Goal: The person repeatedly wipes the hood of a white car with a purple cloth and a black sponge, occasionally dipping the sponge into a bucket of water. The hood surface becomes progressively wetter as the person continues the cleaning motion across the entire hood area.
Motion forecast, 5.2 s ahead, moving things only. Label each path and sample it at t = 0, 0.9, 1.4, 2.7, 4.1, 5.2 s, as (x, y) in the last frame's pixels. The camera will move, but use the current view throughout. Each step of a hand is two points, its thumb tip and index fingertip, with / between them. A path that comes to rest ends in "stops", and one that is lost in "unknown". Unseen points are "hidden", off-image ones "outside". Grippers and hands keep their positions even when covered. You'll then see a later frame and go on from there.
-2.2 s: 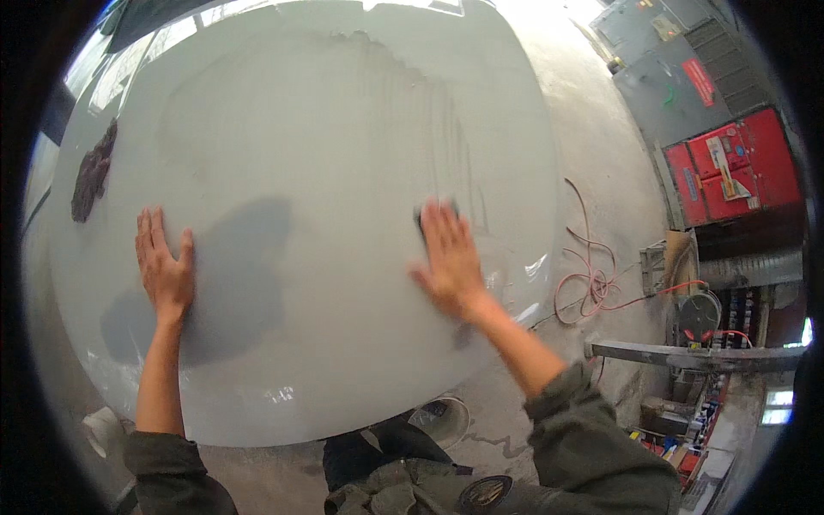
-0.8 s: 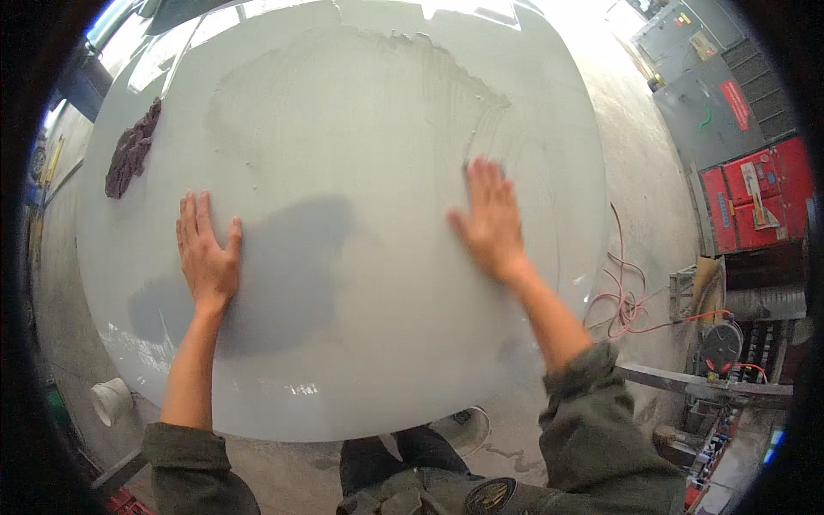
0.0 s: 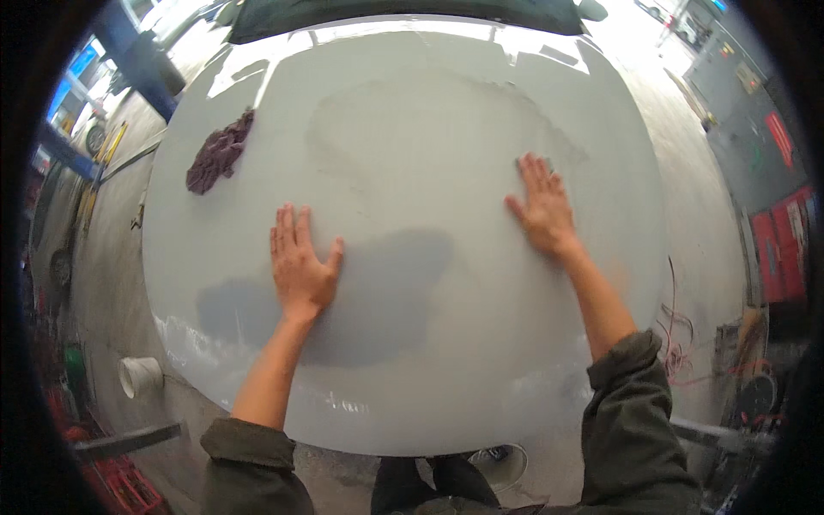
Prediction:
black sponge block: (536, 173) (529, 308) (551, 373) (627, 303) (605, 238) (611, 203)
left hand: (334, 241)/(301, 207) (320, 225)/(289, 197) (319, 263)/(301, 221) (315, 269)/(297, 229) (325, 283)/(301, 238) (323, 283)/(302, 239)
right hand: (506, 201)/(526, 161) (484, 340)/(521, 297) (510, 395)/(549, 364) (590, 313)/(626, 296) (565, 259)/(595, 230) (579, 226)/(602, 194)

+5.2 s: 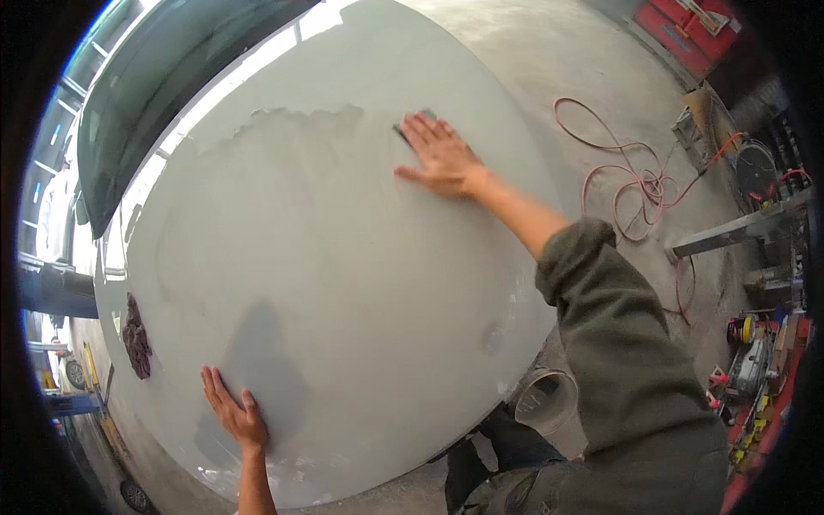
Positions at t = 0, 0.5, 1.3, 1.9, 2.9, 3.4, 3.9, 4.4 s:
black sponge block: (416, 129) (415, 119) (381, 191) (311, 170) (336, 456) (359, 467) (390, 442) (599, 350)
left hand: (241, 388)/(209, 366) (240, 391)/(208, 368) (245, 392)/(212, 369) (247, 384)/(211, 363) (253, 446)/(223, 431) (232, 459)/(208, 449) (238, 448)/(214, 443) (346, 450)/(306, 438)
right hand: (395, 180)/(405, 126) (390, 166)/(402, 115) (368, 251)/(370, 194) (295, 221)/(300, 163) (356, 492)/(318, 472) (385, 483)/(351, 485) (413, 452)/(376, 455) (599, 365)/(604, 333)

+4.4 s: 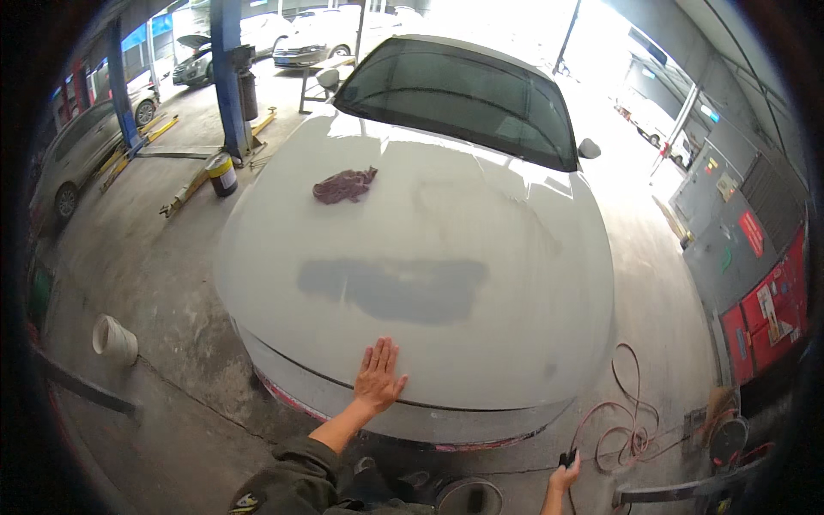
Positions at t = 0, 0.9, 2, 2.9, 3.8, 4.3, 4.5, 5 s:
black sponge block: (566, 458) hidden outside outside outside outside (548, 508) (498, 491)
purple cloth: (344, 187) (340, 188) (453, 253) stops
left hand: (404, 376)/(393, 345) (334, 205)/(323, 191) (451, 315)/(450, 287) (514, 348)/(521, 323) (521, 347)/(525, 321) (513, 341)/(521, 318) (508, 341)/(514, 316) unknown
right hand: (561, 468)/(577, 449) outside outside outside outside outside (552, 507)/(552, 509) (504, 480)/(507, 481)

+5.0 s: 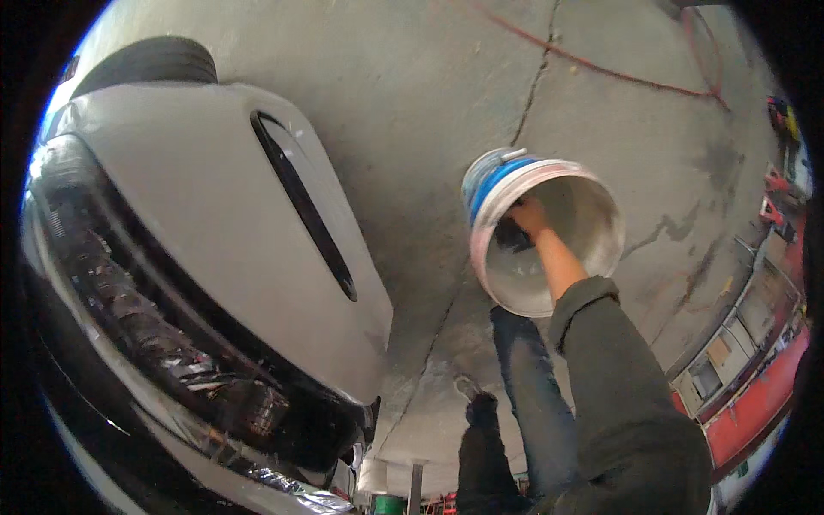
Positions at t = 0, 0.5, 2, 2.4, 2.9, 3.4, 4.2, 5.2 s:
black sponge block: (514, 229) (525, 215) (134, 494) hidden (86, 445) (100, 459) hidden (84, 446)
right hand: (496, 209)/(504, 189) (502, 192)/(509, 172) (186, 513)/(136, 486) unknown

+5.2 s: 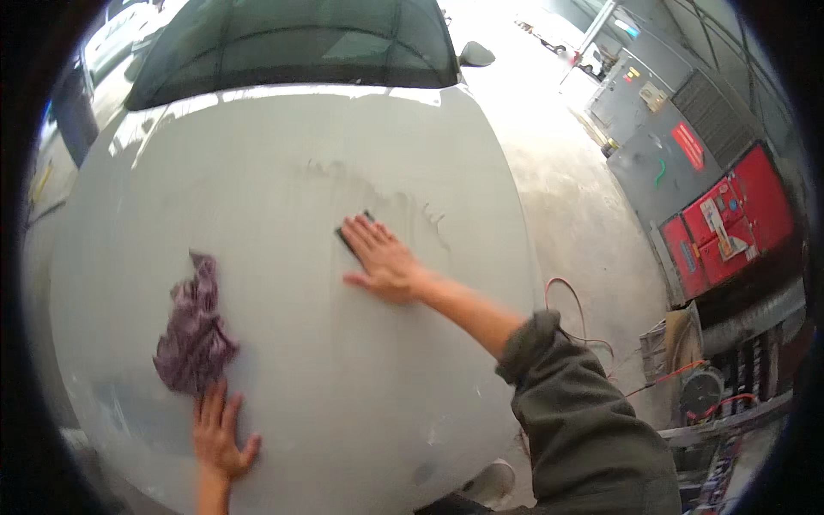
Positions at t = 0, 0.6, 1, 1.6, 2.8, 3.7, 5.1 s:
black sponge block: (359, 234) (345, 315) (346, 215) (338, 304) (265, 280) (274, 209) (362, 210)
left hand: (250, 431)/(230, 389) (248, 431)/(228, 391) (257, 440)/(237, 401) (258, 434)/(239, 395) (260, 433)/(241, 393) (270, 434)/(250, 394) (263, 430)/(244, 391)
right hand: (342, 305)/(341, 250) (320, 358)/(333, 301) (334, 253)/(342, 208) (343, 359)/(324, 305) (264, 323)/(255, 270) (268, 252)/(265, 208) (328, 237)/(352, 198)

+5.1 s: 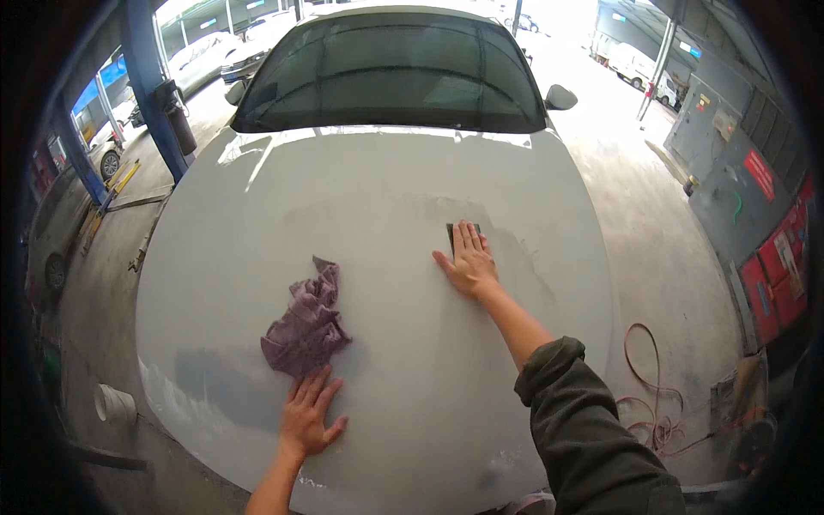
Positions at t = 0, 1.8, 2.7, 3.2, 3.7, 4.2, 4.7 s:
black sponge block: (465, 238) (446, 401) (447, 354) (414, 481) (257, 452) (410, 456) (419, 469)
left hand: (346, 419)/(338, 382) (318, 453)/(314, 418) (329, 449)/(328, 416) (228, 425)/(206, 400) (213, 415)/(193, 391) (206, 416)/(188, 393) (338, 430)/(314, 390)
right hand: (435, 258)/(456, 227) (404, 436)/(436, 396) (403, 371)/(433, 334) (388, 511)/(396, 478) (259, 497)/(245, 459) (386, 492)/(395, 455) (387, 498)/(406, 463)

